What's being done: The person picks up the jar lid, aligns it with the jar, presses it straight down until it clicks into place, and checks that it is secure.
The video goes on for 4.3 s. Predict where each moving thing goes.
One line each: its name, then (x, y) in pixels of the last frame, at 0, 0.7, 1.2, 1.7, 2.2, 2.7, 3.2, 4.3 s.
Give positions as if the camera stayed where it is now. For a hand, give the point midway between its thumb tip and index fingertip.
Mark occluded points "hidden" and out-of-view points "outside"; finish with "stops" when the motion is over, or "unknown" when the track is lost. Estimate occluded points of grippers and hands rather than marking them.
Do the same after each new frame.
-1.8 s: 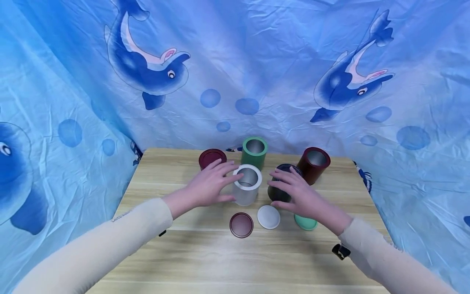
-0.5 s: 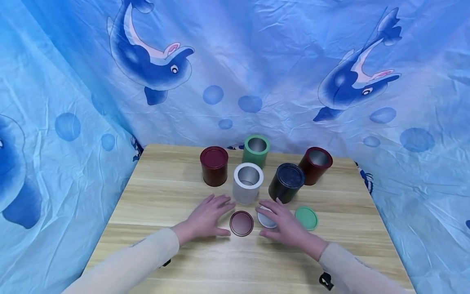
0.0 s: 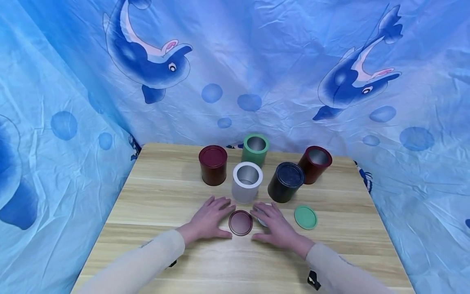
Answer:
left hand: (229, 223) (232, 226) (232, 226) (231, 226) (231, 227) (231, 227) (231, 230) (230, 233)
right hand: (248, 226) (245, 225) (244, 226) (243, 227) (243, 227) (243, 228) (242, 231) (241, 234)

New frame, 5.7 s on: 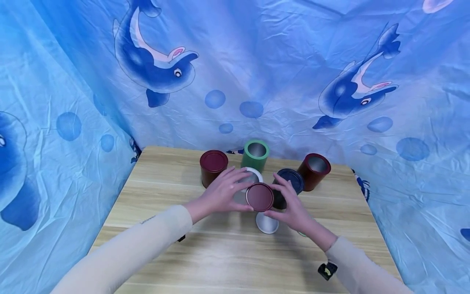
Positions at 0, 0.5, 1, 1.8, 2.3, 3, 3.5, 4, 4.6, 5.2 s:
dark red jar lid: (259, 197) (278, 183) (296, 175) (312, 168) (315, 164) stops
left hand: (249, 198) (269, 183) (288, 175) (302, 168) (304, 166) stops
right hand: (263, 201) (282, 187) (299, 178) (315, 172) (318, 168) (321, 168) (320, 170) (319, 169) stops

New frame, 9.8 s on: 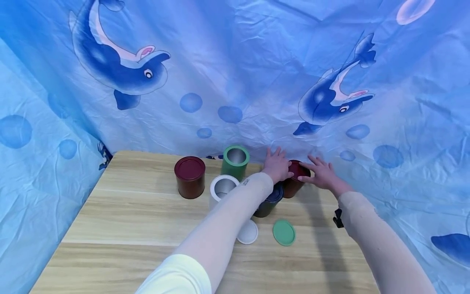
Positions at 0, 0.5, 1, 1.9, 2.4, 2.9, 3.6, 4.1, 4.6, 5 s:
left hand: (290, 170) (290, 169) (288, 169) (254, 195) (242, 218) (234, 236) (230, 244) (232, 242) (230, 242) (228, 242)
right hand: (297, 172) (297, 170) (298, 171) (287, 200) (273, 220) (259, 248) (254, 244) (253, 240) (250, 242) (249, 250)

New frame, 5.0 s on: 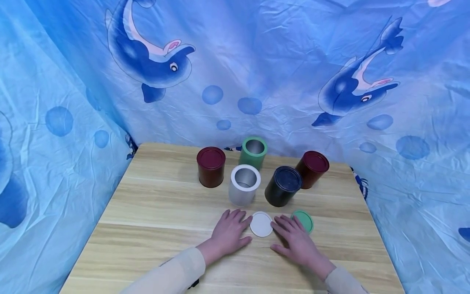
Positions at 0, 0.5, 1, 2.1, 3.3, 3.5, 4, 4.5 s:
white jar lid: (261, 224) (258, 232) (256, 235) (256, 236) (254, 236) (254, 235) (251, 227) (252, 215)
left hand: (248, 230) (246, 234) (247, 235) (245, 237) (244, 239) (243, 238) (240, 230) (240, 218)
right hand: (268, 237) (266, 246) (264, 248) (262, 242) (257, 242) (256, 241) (255, 233) (256, 220)

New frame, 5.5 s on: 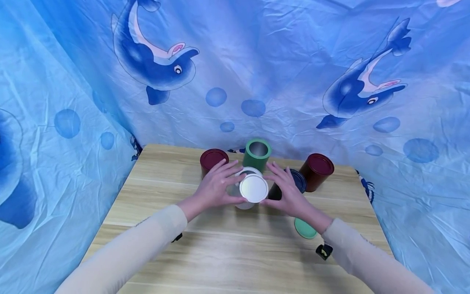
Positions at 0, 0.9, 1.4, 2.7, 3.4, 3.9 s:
white jar lid: (253, 188) (251, 180) stops
left hand: (242, 190) (240, 181) stops
right hand: (258, 192) (254, 183) stops

